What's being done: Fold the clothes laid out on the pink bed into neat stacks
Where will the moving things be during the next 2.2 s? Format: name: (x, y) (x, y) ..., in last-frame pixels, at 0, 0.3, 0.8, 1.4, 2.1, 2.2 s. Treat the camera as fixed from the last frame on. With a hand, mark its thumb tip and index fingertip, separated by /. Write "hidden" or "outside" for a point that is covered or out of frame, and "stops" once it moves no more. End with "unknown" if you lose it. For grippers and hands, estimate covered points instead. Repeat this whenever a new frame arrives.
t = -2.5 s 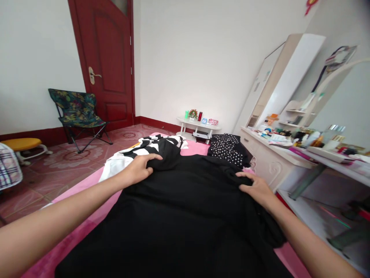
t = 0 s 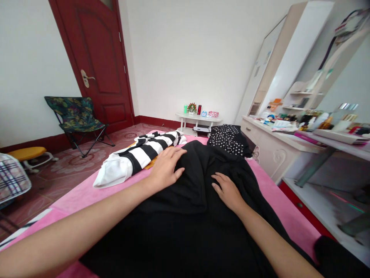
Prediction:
black long-sleeved top: (197, 212) (194, 212) (186, 205) (191, 206) (193, 209) (195, 209)
left hand: (184, 173)/(186, 157) (175, 187)/(185, 178) (156, 123)/(155, 127) (186, 178)/(186, 168) (189, 176)/(188, 166) (191, 174)/(189, 164)
right hand: (215, 183)/(212, 176) (215, 183)/(212, 176) (215, 183)/(212, 177) (215, 184)/(212, 177) (211, 170)/(212, 165) (212, 168)/(214, 163)

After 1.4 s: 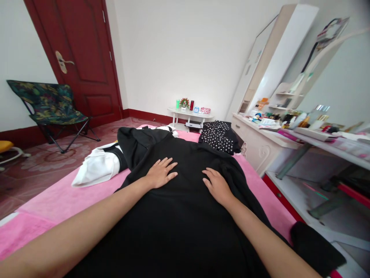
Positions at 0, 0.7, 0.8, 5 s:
right hand: (206, 178)/(203, 172) (202, 165)/(204, 160) (204, 163)/(205, 158) unknown

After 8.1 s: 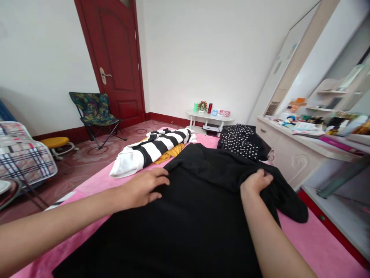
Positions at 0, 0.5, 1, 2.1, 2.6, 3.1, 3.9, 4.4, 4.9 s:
black long-sleeved top: (194, 208) (189, 211) (213, 202) (212, 186) (211, 182) (202, 200) (212, 216) (224, 213) (214, 212)
right hand: (262, 167)/(265, 163) (197, 170)/(200, 161) (230, 153)/(228, 148) (207, 156)/(209, 154) (210, 150)/(210, 147) (196, 152)/(200, 148) (225, 272)/(208, 256) (271, 175)/(268, 170) (285, 221)/(294, 232)

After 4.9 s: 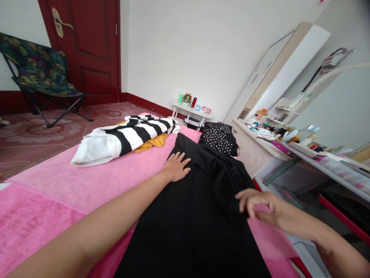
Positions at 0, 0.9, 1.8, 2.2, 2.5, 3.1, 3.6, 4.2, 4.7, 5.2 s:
black long-sleeved top: (197, 201) (194, 201) (192, 214) (204, 193) (197, 203) (191, 195) (188, 189) (189, 188) (188, 190) (191, 194)
left hand: (191, 168)/(190, 159) (191, 169)/(192, 162) (180, 148)/(181, 145) (176, 145)/(179, 143) (181, 151)/(180, 145) (187, 158)/(190, 152) (190, 146)/(189, 139) (191, 138)/(188, 138) (185, 140)/(187, 134) (198, 162)/(196, 154)
right hand: (252, 205)/(257, 213) (260, 147)/(261, 147) (202, 166)/(197, 168) (149, 225)/(147, 222) outside (189, 172)/(191, 161) (191, 169)/(193, 159) (198, 164)/(200, 159) (198, 166)/(196, 160) (201, 166)/(197, 162)

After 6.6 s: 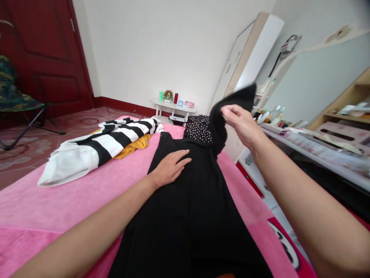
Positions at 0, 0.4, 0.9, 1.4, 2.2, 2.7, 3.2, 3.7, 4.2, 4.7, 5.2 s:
black long-sleeved top: (188, 201) (186, 207) (189, 195) (189, 195) (180, 190) (174, 183) (174, 177) (176, 168) (177, 170) (175, 171) (173, 182)
left hand: (182, 167)/(191, 160) (173, 163)/(176, 148) (169, 143)/(167, 147) (157, 157)/(158, 150) (154, 111)/(153, 108) (154, 142)/(158, 141) (180, 144)/(175, 137) (182, 147)/(184, 148) (186, 151)/(185, 153) (174, 137)/(175, 131) (173, 141)/(171, 139)
right hand: (229, 111)/(226, 109) (226, 202)/(226, 187) (236, 219)/(245, 222) (236, 220)/(226, 202) (206, 223)/(199, 197) (185, 183)/(181, 175) (184, 170)/(183, 171) (195, 136)/(194, 136) (191, 140)/(193, 140) (190, 138)/(191, 137) (180, 144)/(181, 141)

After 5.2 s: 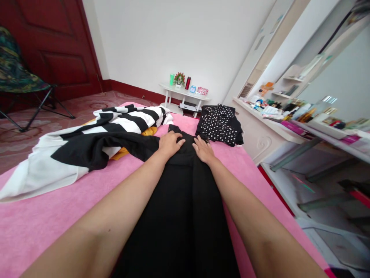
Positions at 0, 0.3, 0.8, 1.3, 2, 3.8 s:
black long-sleeved top: (182, 195) (180, 221) (181, 257) (177, 272) (178, 208) (186, 195)
left hand: (185, 140)/(182, 136) (186, 152)/(183, 140) (175, 199)/(178, 177) outside (91, 149)/(80, 149) (177, 153)/(176, 146)
right hand: (193, 143)/(194, 139) (196, 154)/(198, 146) (199, 205)/(203, 182) unknown

